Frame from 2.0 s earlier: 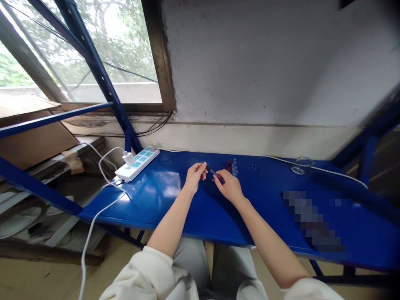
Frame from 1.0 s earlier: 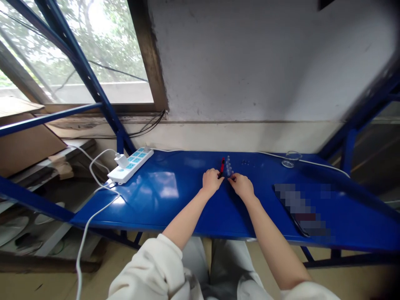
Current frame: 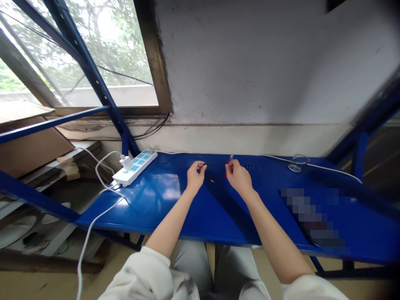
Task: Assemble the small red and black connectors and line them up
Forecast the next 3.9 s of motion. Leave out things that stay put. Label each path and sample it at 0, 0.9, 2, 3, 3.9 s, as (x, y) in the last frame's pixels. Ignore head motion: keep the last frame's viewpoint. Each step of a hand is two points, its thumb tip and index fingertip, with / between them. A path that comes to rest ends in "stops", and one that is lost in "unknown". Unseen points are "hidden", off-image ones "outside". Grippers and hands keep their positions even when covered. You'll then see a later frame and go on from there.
black connector: (203, 166) (202, 168) (206, 171) (189, 171) (189, 171)
clear connector sleeve: (231, 157) (212, 169) (211, 173) hidden hidden
left hand: (205, 167)/(205, 165) (201, 169)/(202, 167) (208, 172)/(207, 169) (191, 174)/(190, 175) (226, 184)/(228, 171)
right hand: (227, 166)/(229, 167) (214, 176)/(215, 177) (213, 175)/(213, 175) (211, 174)/(209, 171) (237, 180)/(238, 178)

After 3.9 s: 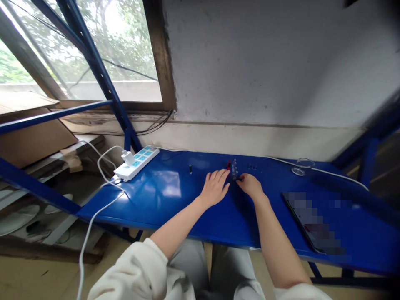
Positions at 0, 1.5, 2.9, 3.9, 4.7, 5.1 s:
red connector: (228, 167) (223, 172) (222, 178) (195, 169) stops
left hand: (227, 184)/(229, 171) (217, 174)/(219, 174) (219, 176)/(220, 176) (194, 166)/(195, 165) (197, 166)/(196, 163) (225, 177)/(229, 167)
right hand: (238, 181)/(240, 179) (227, 180)/(228, 180) (224, 180)/(223, 179) (220, 180)/(219, 178) (225, 177)/(227, 182) (234, 180)/(237, 180)

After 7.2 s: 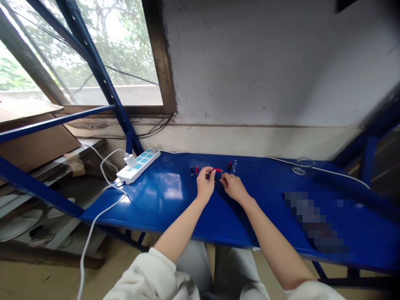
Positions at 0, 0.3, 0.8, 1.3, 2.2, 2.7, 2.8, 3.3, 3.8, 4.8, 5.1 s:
red connector: (218, 170) (219, 169) (224, 176) (224, 177) (201, 169) stops
black connector: (229, 168) (229, 168) (229, 168) (229, 168) (229, 168) (229, 168) (229, 168) (229, 168) (229, 168) (219, 170) (212, 175)
left hand: (214, 171)/(213, 170) (217, 173)/(219, 166) (221, 176)/(223, 174) (222, 176)/(224, 176) (200, 167)/(201, 166) (200, 166)/(201, 166) (200, 166)/(201, 166) (201, 167)/(201, 166) (223, 167)/(229, 160) (220, 172)/(219, 170) (215, 176)/(214, 174)
right hand: (222, 180)/(223, 181) (223, 180)/(223, 181) (225, 177)/(225, 177) (226, 178)/(226, 180) (226, 177)/(223, 178) (226, 177)/(223, 179) (226, 177)/(223, 179) (226, 177)/(224, 178) (232, 176)/(231, 176) (230, 176)/(231, 171) (230, 175)/(231, 170)

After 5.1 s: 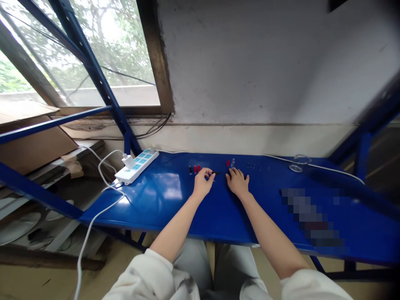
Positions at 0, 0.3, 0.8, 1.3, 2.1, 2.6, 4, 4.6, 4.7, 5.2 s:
black connector: (211, 174) (212, 173) (212, 168) (217, 170) (215, 174) (209, 169) (205, 167) stops
red connector: (228, 164) (228, 164) (228, 164) (228, 164) (228, 164) (228, 164) (226, 164) (217, 175) (215, 175) (214, 169)
clear connector sleeve: (232, 166) (226, 164) (222, 167) (222, 170) hidden hidden hidden hidden hidden hidden
left hand: (214, 175)/(213, 173) (213, 175)/(211, 173) (209, 170)/(207, 169) (213, 172)/(212, 169) (213, 172)/(212, 168) (194, 165)/(195, 165) (216, 179)/(217, 181) (213, 177)/(217, 173) (211, 175)/(215, 172) (211, 173)/(211, 170)
right hand: (228, 174)/(230, 169) (228, 173)/(226, 171) (231, 168)/(229, 168) (226, 169)/(226, 169) (217, 177)/(217, 176) (209, 173)/(210, 173) (224, 165)/(226, 165) (217, 176)/(216, 178) (216, 175)/(216, 176) (221, 172)/(218, 170)

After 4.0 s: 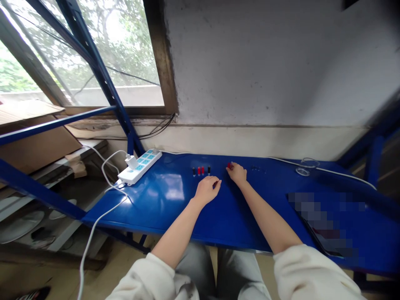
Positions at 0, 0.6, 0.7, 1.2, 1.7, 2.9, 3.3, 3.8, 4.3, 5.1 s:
red connector: (231, 167) (222, 178) (220, 178) (219, 172) (221, 176) (217, 170) stops
left hand: (220, 181)/(221, 184) (217, 179)/(222, 176) (215, 177)/(219, 174) (215, 175)/(215, 172) (218, 178)/(218, 176) (213, 177)/(214, 175) (216, 178)/(218, 182) stops
right hand: (228, 168)/(229, 167) (222, 178)/(220, 180) (220, 178)/(220, 178) (226, 175)/(221, 172) (223, 178)/(219, 170) (217, 176)/(220, 172) (232, 177)/(229, 178) stops

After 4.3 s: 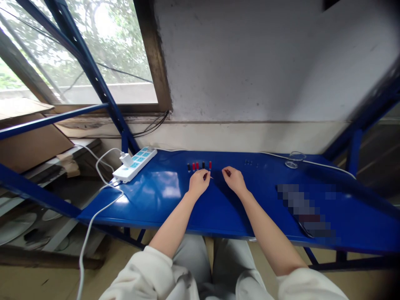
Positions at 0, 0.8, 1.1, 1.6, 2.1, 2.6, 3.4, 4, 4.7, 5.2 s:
red connector: (211, 165) (211, 165) (211, 165) (211, 165) (213, 171) (214, 167) (213, 168) (209, 166) (212, 173) (228, 161)
left hand: (210, 173)/(211, 177) (209, 173)/(211, 178) (209, 172)/(210, 176) (207, 171)/(208, 175) (210, 171)/(211, 166) (211, 169)/(210, 168) (210, 168)/(209, 169) (204, 165)/(205, 167) (211, 169)/(211, 171) (214, 176)/(215, 177)
right hand: (225, 171)/(222, 173) (224, 171)/(222, 173) (223, 171)/(221, 170) (209, 170)/(211, 169) (215, 172)/(215, 173) (225, 167)/(220, 163) (220, 167)/(219, 172) (223, 165)/(222, 175) (212, 175)/(212, 177) (225, 163)/(227, 165)

